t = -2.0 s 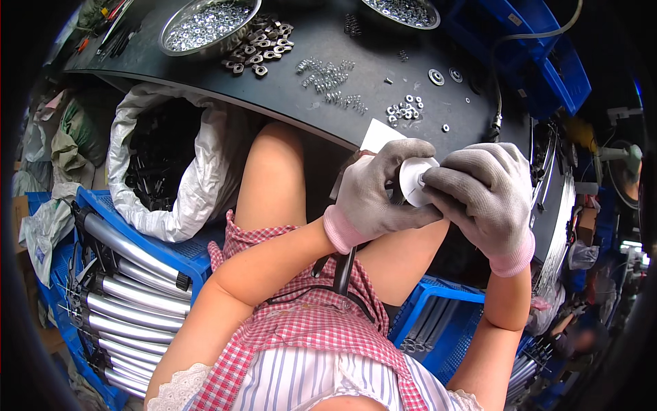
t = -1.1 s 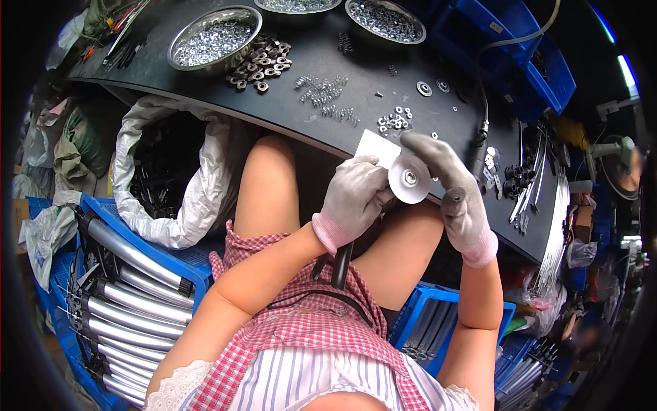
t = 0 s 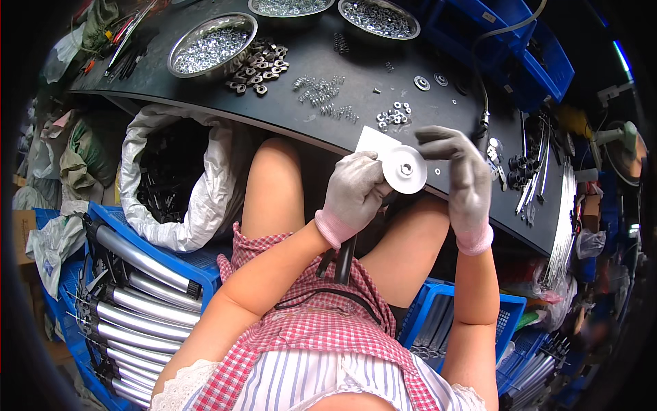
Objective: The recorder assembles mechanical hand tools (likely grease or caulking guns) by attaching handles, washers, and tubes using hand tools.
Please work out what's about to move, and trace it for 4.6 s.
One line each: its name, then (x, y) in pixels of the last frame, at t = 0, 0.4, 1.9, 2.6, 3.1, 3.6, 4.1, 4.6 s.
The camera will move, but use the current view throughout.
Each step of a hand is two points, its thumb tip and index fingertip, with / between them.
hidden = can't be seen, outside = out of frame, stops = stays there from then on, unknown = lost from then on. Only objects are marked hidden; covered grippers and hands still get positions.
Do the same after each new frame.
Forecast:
black caulking gun handle with rod: (382, 206) (382, 205) (392, 202) (387, 201) (427, 311) (527, 310) (486, 219) (389, 212)
white piston disc: (404, 170) (406, 169) (412, 173) (407, 167) (500, 285) (556, 247) (594, 212) hidden
left hand: (393, 183)/(387, 179) (393, 183)/(387, 178) (398, 187)/(397, 180) (393, 186)/(390, 181) (453, 310)/(478, 283) (375, 307)/(382, 298) (371, 270)/(386, 229) (357, 202)/(357, 199)
right hand: (462, 159)/(428, 137) (467, 175)/(418, 133) (421, 200)/(398, 155) (401, 168)/(424, 167) (407, 281)/(406, 257) (508, 321)/(491, 303) (452, 257)/(455, 258) (382, 288)/(384, 278)

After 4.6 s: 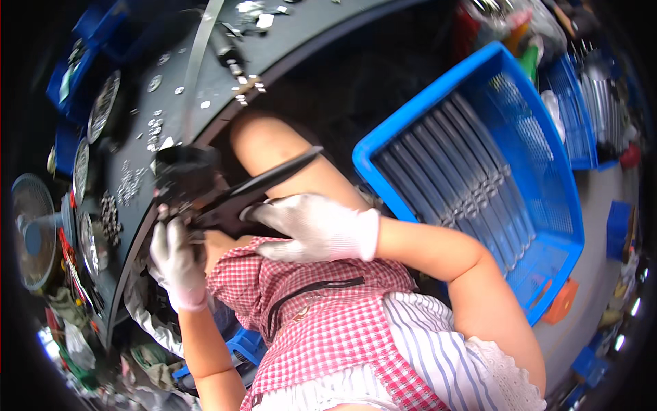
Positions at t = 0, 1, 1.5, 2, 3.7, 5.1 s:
black caulking gun handle with rod: (190, 195) (140, 237) (210, 228) (213, 248) (92, 271) (182, 329)
aluminium barrel tube: hidden hidden (529, 228) outside (50, 228) (199, 184)
left hand: (172, 222)/(179, 215) (142, 262)/(130, 249) (193, 244)/(199, 241) (201, 268)/(207, 256) (75, 244)/(60, 230) (193, 318)/(159, 304)
right hand: (269, 240)/(274, 225) (435, 273)/(442, 260) (533, 188)/(526, 174) outside (358, 88)/(367, 88) (297, 138)/(296, 107)

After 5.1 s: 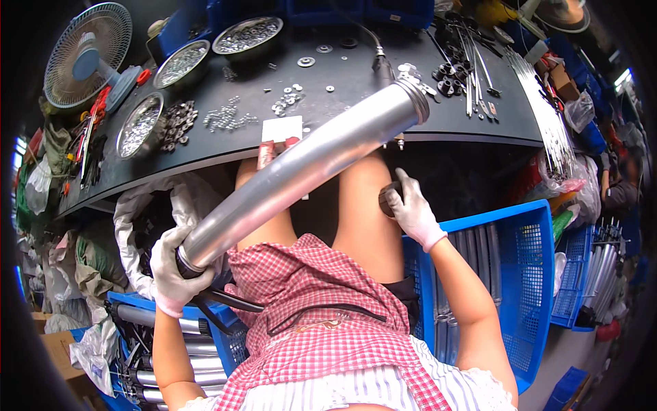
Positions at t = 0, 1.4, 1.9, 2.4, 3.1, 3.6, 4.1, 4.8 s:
black caulking gun handle with rod: (189, 269) (191, 237) (210, 225) (190, 224) (119, 393) outside outside hidden
aluminium barrel tube: (303, 170) (361, 208) (321, 226) (313, 175) (174, 394) outside outside hidden
black ribbed end cap: (390, 199) (502, 188) (479, 245) (492, 175) (234, 385) outside hidden hidden
left hand: (206, 267)/(186, 233) (208, 254)/(217, 207) (221, 248)/(231, 195) (201, 225)/(184, 195) (139, 400)/(133, 400) outside outside (171, 248)/(171, 238)
right hand: (389, 191)/(399, 167) (511, 264)/(517, 149) (496, 210)/(455, 218) (491, 159)/(469, 140) (240, 374)/(230, 397) (237, 327)/(213, 332) (243, 310)/(228, 319) (254, 289)/(235, 288)

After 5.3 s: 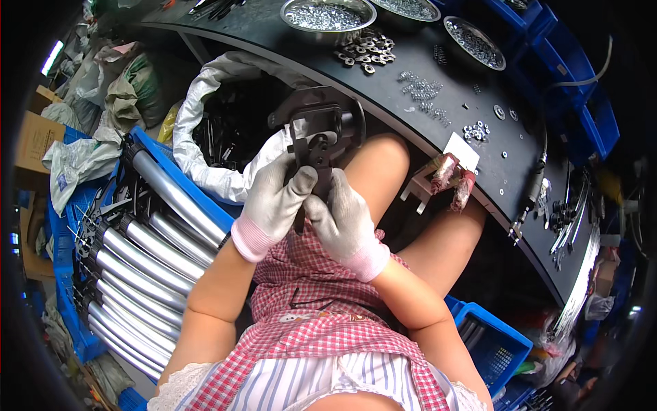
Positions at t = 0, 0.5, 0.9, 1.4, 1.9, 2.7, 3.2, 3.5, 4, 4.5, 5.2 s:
black caulking gun handle: (320, 134) (323, 130) (354, 96) (430, 100) (444, 120) (455, 129) (414, 157) (436, 140) (439, 134) (429, 134) (271, 133)
small coil spring: hidden hidden hidden (441, 125) (451, 150) (455, 157) (404, 180) (431, 165) (437, 162) hidden hidden
flat metal release lever: hidden hidden hidden hidden hidden hidden (543, 211) (550, 202) (439, 196) (434, 167) (271, 152)
left hand: (310, 172)/(320, 142) (300, 150)/(312, 122) (348, 98)/(361, 85) (424, 132)/(427, 108) (428, 163)/(439, 132) (441, 164)/(446, 143) (402, 174)/(409, 174) (426, 162)/(431, 163) (430, 169)/(433, 158) (404, 183)/(430, 159) (274, 159)/(276, 143)
right hand: (303, 203)/(319, 172) (439, 82)/(435, 81) (442, 89)/(441, 84) (440, 128)/(455, 123) (456, 156)/(460, 152) (478, 163)/(439, 155) (547, 212)/(548, 210) (548, 203)/(547, 199) (454, 200)/(462, 158) (421, 187)/(465, 145) (440, 35)/(444, 36)

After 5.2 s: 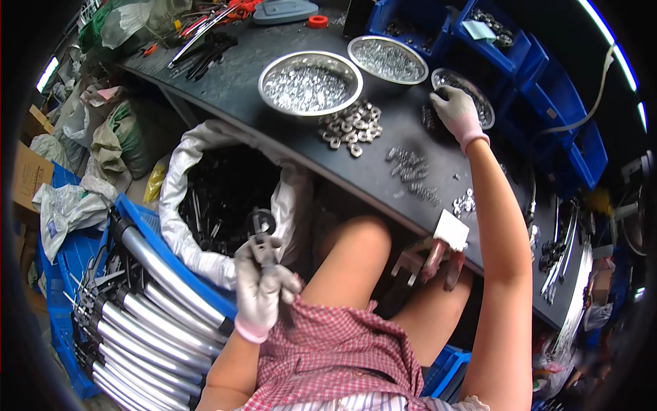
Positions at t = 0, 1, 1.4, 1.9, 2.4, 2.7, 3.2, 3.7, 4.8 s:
black caulking gun handle: (264, 238) (239, 198) (238, 199) (236, 200) (235, 199) (236, 201) (235, 196) (233, 197) (254, 186)
flat metal release lever: (267, 259) (225, 197) (224, 197) (222, 197) (222, 197) (223, 198) (220, 192) (217, 196) (242, 182)
handful of metal push plates: hidden hidden hidden hidden hidden (411, 29) (424, 118) (416, 144) (426, 149)
left hand: (272, 272)/(270, 244) (217, 205)/(232, 193) (215, 204)/(230, 194) (213, 205)/(230, 195) (210, 206)/(229, 196) (212, 206)/(230, 195) (210, 201)/(228, 186) (208, 203)/(225, 189) (240, 197)/(248, 177)
right hand: (433, 97)/(435, 95) (392, 35)/(401, 45) (390, 39)/(389, 46) (386, 34)/(383, 51) (391, 37)/(391, 47) (411, 22)/(410, 31) (419, 105)/(415, 121) (417, 155)/(416, 139) (442, 153)/(445, 145)

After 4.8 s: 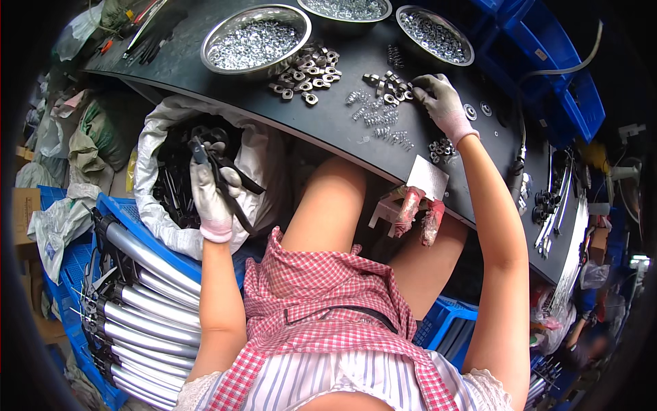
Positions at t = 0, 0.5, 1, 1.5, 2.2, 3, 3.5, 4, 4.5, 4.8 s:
black caulking gun handle: (210, 152) (273, 148) (397, 218) (440, 252) (446, 245) (306, 227) (320, 181) (296, 175) (309, 176) (323, 173)
flat metal release lever: (198, 151) (286, 178) (392, 278) (408, 305) (413, 289) hidden hidden hidden hidden hidden
small metal bushing: hidden (431, 86) (406, 240) (432, 249) (462, 259) hidden hidden hidden hidden hidden
left hand: (197, 167)/(206, 145) (292, 218)/(274, 150) (361, 272)/(408, 268) (382, 288)/(457, 304) (394, 275)/(450, 258) (299, 253)/(308, 220) (326, 200)/(302, 169) (295, 210)/(291, 167) (305, 211)/(303, 165) (318, 209)/(318, 163)
right hand: (414, 91)/(417, 83) (429, 85)/(433, 78) (415, 247)/(419, 236) (435, 263)/(445, 263) (489, 254)/(498, 235) (560, 257)/(563, 260) (555, 288)/(559, 289) (557, 277)/(555, 280) (529, 279)/(539, 277) (527, 270)/(538, 272)

